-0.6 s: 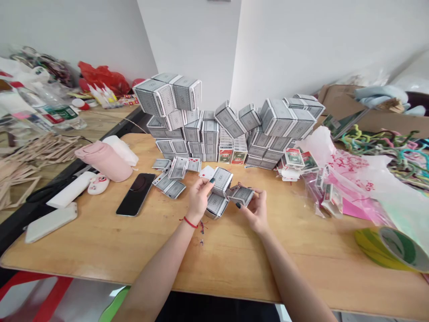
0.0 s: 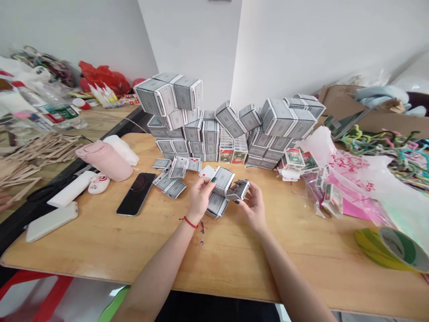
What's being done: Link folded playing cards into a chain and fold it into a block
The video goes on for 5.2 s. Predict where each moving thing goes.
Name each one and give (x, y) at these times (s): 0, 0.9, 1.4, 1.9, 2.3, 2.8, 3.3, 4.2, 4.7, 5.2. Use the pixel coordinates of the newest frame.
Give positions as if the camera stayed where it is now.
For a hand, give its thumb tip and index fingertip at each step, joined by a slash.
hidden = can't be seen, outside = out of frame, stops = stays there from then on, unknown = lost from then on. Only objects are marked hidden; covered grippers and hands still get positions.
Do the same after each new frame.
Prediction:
linked folded playing cards: (223, 191) (222, 190) (215, 186) stops
left hand: (216, 182)/(213, 188) (216, 184)/(218, 183) (210, 178)/(212, 178) (209, 179)/(212, 178) (214, 184)/(215, 178) stops

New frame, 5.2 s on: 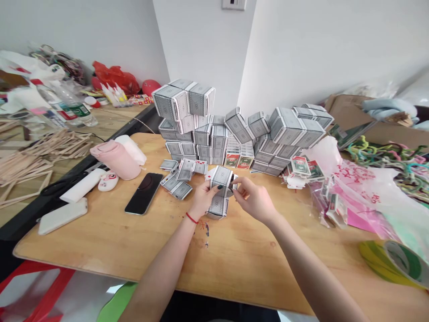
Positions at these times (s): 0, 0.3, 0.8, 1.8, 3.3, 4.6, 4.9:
right hand: (236, 192)/(232, 186) (235, 193)/(234, 175) (233, 191)/(232, 174) (234, 192)/(237, 182) (238, 195)/(232, 197) stops

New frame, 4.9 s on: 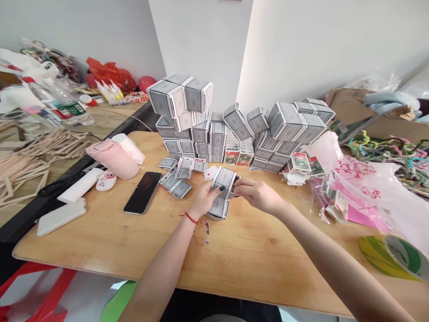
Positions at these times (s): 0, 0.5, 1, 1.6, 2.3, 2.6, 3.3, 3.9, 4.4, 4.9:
left hand: (225, 188)/(228, 184) (225, 189)/(228, 185) (225, 189)/(227, 185) (224, 188)/(227, 185) (217, 185)/(221, 176) (216, 185)/(221, 176) (217, 185)/(222, 175) (215, 186)/(220, 175) (216, 185)/(222, 181) (216, 184)/(217, 172)
right hand: (241, 193)/(233, 197) (239, 192)/(232, 196) (237, 192)/(233, 194) (237, 195)/(236, 184) (229, 193)/(234, 180) stops

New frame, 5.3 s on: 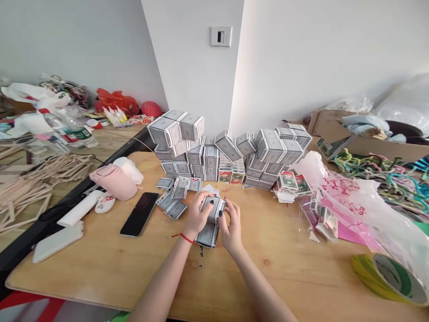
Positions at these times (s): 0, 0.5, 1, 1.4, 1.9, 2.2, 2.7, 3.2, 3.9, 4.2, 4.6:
linked folded playing cards: (210, 221) (209, 220) (211, 221) (211, 220) (212, 223) (214, 224) (213, 223) (216, 225) (223, 225) (224, 218) (225, 215)
left hand: (210, 203)/(214, 198) (210, 202)/(213, 198) (212, 202)/(214, 197) (211, 202)/(214, 196) (212, 204)/(215, 198) (213, 205)/(218, 198) (219, 224)/(221, 198) (222, 222)/(222, 200) (232, 217)/(231, 199) (231, 208)/(233, 192) (226, 207)/(230, 192)
right hand: (221, 215)/(225, 200) (220, 214)/(222, 198) (224, 212)/(223, 199) (223, 205)/(218, 199) (225, 207)/(221, 197) (224, 208)/(218, 204) (222, 205)/(220, 205) (223, 205)/(221, 203) (227, 201)/(224, 201) (230, 194)/(226, 194) (232, 199)/(230, 196)

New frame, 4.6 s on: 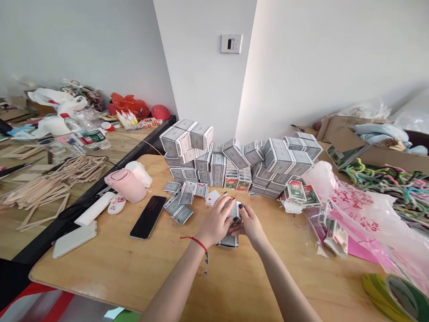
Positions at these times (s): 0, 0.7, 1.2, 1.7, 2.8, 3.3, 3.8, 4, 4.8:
left hand: (233, 216)/(238, 201) (229, 219)/(234, 202) (229, 218)/(235, 201) (232, 219)/(236, 203) (232, 225)/(234, 200) (239, 239)/(254, 228) (226, 224)/(221, 215) (232, 223)/(230, 216) (233, 227)/(233, 219)

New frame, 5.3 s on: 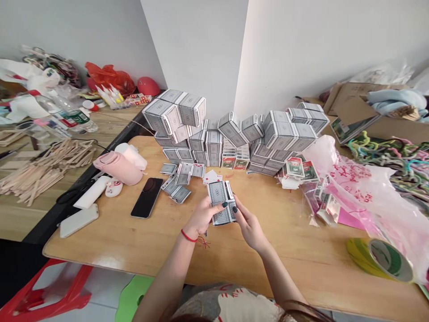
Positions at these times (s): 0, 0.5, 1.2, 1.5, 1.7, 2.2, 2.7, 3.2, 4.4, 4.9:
linked folded playing cards: (223, 203) (225, 208) (224, 211) (225, 212) (225, 212) (225, 214) (224, 211) (226, 212) (228, 208) (229, 208)
left hand: (228, 204)/(229, 198) (227, 202)/(227, 197) (225, 200)/(223, 197) (222, 196)/(221, 196) (222, 197)/(221, 197) (222, 198)/(222, 198) (222, 200)/(222, 201) (223, 198)/(222, 197) (229, 202)/(226, 195) (233, 205)/(229, 191)
right hand: (236, 210)/(233, 194) (237, 205)/(232, 199) (233, 201)/(229, 189) (234, 202)/(230, 190) (234, 202)/(230, 191) (234, 203)/(230, 191) (231, 208)/(238, 190) (237, 206)/(234, 193) (231, 214)/(236, 191) (240, 211)/(238, 192)

